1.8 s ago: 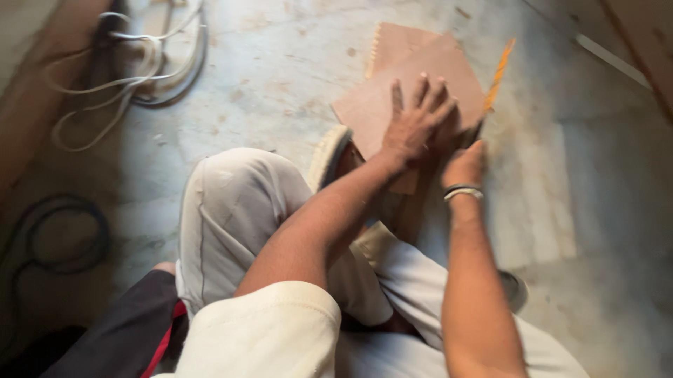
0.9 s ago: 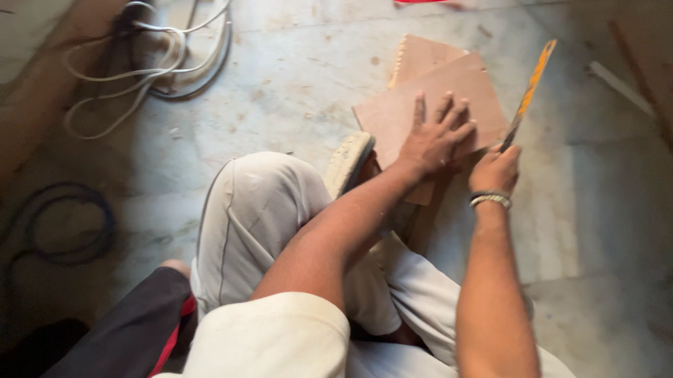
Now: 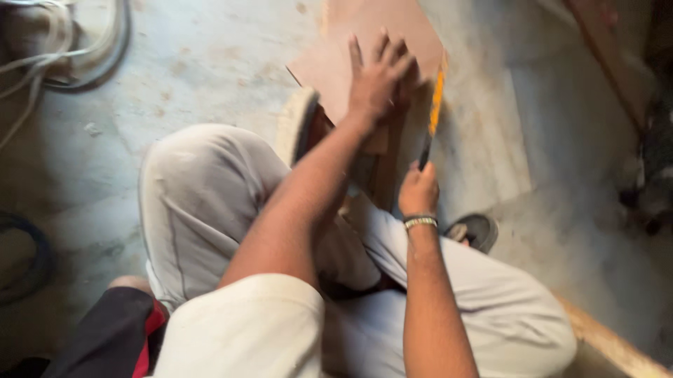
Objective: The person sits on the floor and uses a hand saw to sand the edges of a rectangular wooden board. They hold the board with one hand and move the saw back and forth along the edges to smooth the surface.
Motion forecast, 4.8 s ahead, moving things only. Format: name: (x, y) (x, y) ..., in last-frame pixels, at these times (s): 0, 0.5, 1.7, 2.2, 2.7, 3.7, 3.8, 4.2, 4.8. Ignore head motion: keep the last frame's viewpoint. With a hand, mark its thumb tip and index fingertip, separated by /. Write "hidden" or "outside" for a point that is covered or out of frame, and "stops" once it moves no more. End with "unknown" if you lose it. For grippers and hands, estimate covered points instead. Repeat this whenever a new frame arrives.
rectangular plywood board: (366, 61) (370, 60) (363, 58) (361, 55) (375, 66) (379, 68) (383, 67) (379, 61) (382, 68)
orange and black hacksaw blade: (433, 118) (441, 120) (443, 47) (462, 124) (464, 58) (447, 126) (467, 131) (476, 78) (477, 46)
left hand: (407, 93)/(412, 54) (411, 107)/(412, 60) (398, 96)/(399, 46) (399, 77)/(401, 32) (404, 109)/(412, 62) (411, 94)/(425, 60) (416, 92)/(427, 60) (411, 94)/(421, 61) (409, 100)/(421, 68)
right hand: (416, 169)/(418, 169) (433, 176)/(428, 171) (428, 100)/(433, 95) (437, 173)/(435, 172) (445, 112)/(441, 111) (434, 171)/(439, 170) (444, 177)/(445, 179) (453, 131)/(449, 127) (442, 102)/(444, 99)

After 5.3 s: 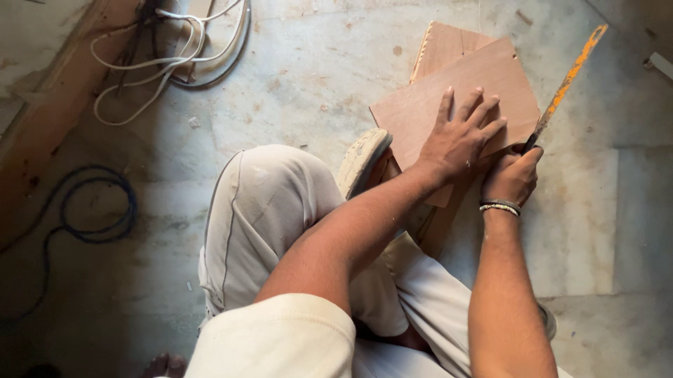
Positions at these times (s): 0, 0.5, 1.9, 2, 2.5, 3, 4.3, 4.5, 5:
orange and black hacksaw blade: (557, 98) (540, 119) (551, 94) (554, 93) (517, 176) (570, 134) (515, 184) (553, 176) (564, 126)
left hand: (482, 145)/(502, 117) (484, 147)/(507, 115) (477, 150)/(498, 107) (475, 147)/(499, 107) (487, 135)/(506, 97) (480, 183)/(508, 116) (483, 150)/(514, 113) (483, 134)/(507, 104) (489, 153)/(511, 118)
right hand: (517, 155)/(519, 153) (507, 168)/(512, 166) (523, 147)/(529, 146) (520, 149)/(527, 147) (497, 219)/(500, 219) (527, 183)/(523, 181) (491, 225)/(498, 224) (512, 223)/(511, 220) (519, 174)/(524, 171)

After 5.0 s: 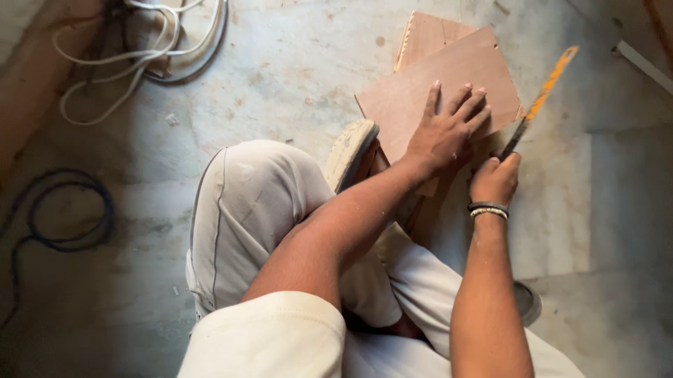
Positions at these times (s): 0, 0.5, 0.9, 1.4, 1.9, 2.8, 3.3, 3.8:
rectangular plywood board: (439, 97) (434, 99) (445, 104) (429, 85) (427, 90) (433, 87) (429, 106) (408, 102)
orange and black hacksaw blade: (534, 110) (523, 88) (507, 158) (531, 116) (514, 75) (491, 175) (472, 193) (472, 193)
left hand: (467, 139)/(485, 105) (461, 136)/(483, 103) (467, 134)/(499, 102) (459, 113)/(479, 90) (459, 127)/(477, 104) (459, 121)/(489, 96) (464, 127)/(491, 106) (458, 113)/(484, 103)
right hand: (496, 158)/(501, 155) (490, 141)/(497, 141) (485, 199)/(499, 190) (494, 169)/(492, 163) (496, 126)/(501, 124) (464, 217)/(479, 215) (464, 346)/(462, 311) outside

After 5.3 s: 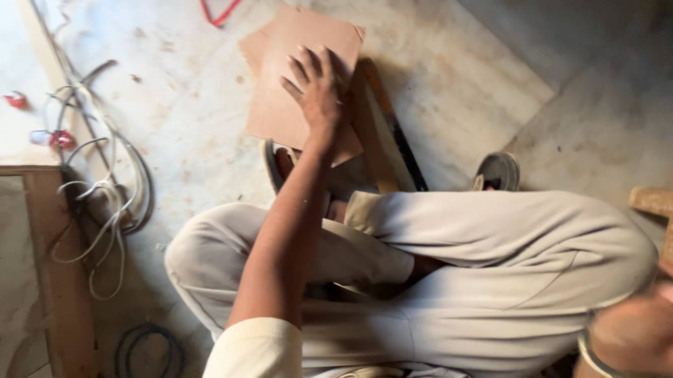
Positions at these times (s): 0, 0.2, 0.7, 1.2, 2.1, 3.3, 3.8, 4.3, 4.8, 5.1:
rectangular plywood board: (305, 79) (299, 76) (286, 71) (328, 189) (379, 139) (356, 134) (355, 141) (329, 143) (334, 158) (342, 151)
orange and black hacksaw blade: (392, 124) (392, 124) (387, 126) (454, 22) outside outside (504, 29) (463, 39) (394, 77) (414, 65)
left hand: (333, 90)/(320, 48) (332, 88)/(314, 45) (250, 63)/(251, 81) (354, 105)/(370, 143) (350, 131)/(345, 117) (347, 140)/(334, 122) (344, 138)/(338, 122) (312, 126)/(302, 114) (286, 85)/(292, 84) (324, 80)/(274, 51)
right hand: (537, 256)/(584, 222) (404, 146)/(431, 115) (392, 146)/(403, 137) (440, 69)/(424, 63) (467, 78)/(445, 72) (471, 76)/(432, 79) (459, 78)/(429, 87) (448, 69)/(424, 76) (387, 132)/(378, 132) (387, 109)/(398, 136)

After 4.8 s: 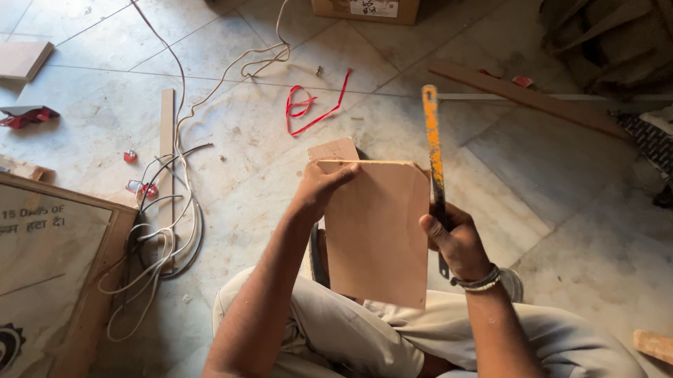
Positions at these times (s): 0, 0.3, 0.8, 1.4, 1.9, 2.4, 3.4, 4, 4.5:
rectangular plywood board: (376, 231) (381, 229) (391, 190) (357, 175) (337, 179) (335, 179) (336, 172) (348, 190) (353, 176)
orange and black hacksaw blade: (436, 181) (452, 177) (441, 179) (399, 199) (378, 183) (377, 167) (413, 237) (418, 191) (390, 182)
left hand: (356, 168)/(357, 170) (379, 173)/(346, 146) (368, 201)/(374, 189) (349, 166)/(363, 165) (359, 183)/(355, 172) (355, 185)/(355, 174) (356, 174)/(356, 156) (342, 170)/(336, 158) (352, 187)/(342, 171)
right hand: (425, 219)/(416, 220) (425, 204)/(430, 228) (421, 194)/(414, 190) (402, 206)/(402, 223) (389, 184)/(379, 205) (386, 168)/(379, 192) (416, 225)/(408, 248) (422, 194)/(408, 204) (417, 203)/(395, 221)

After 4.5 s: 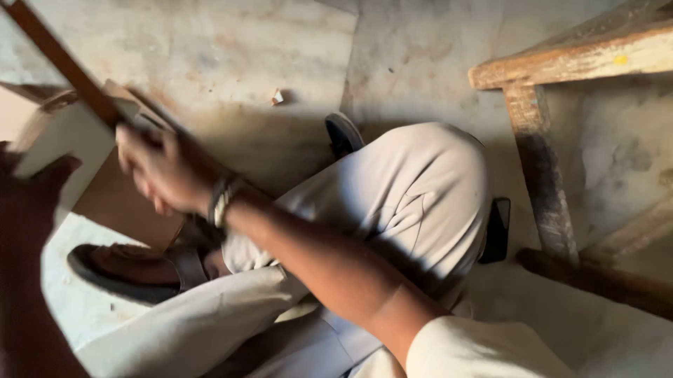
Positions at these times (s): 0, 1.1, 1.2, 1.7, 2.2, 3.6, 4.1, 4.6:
rectangular plywood board: (53, 152) outside outside outside outside outside (2, 191) outside
orange and black hacksaw blade: (105, 110) (123, 148) (146, 158) (179, 67) (299, 318) (291, 317) stops
left hand: (69, 166)/(29, 160) (21, 159)/(4, 164) (9, 148)/outside (34, 167)/(3, 166) (21, 173)/outside (8, 166)/outside outside outside/(4, 170)
right hand: (123, 133)/(134, 173) (103, 159)/(131, 191) (133, 161)/(158, 194) (155, 94)/(142, 86) (347, 309)/(329, 291) (411, 181)/(424, 124) (286, 295)/(256, 289) (182, 233)/(184, 224)

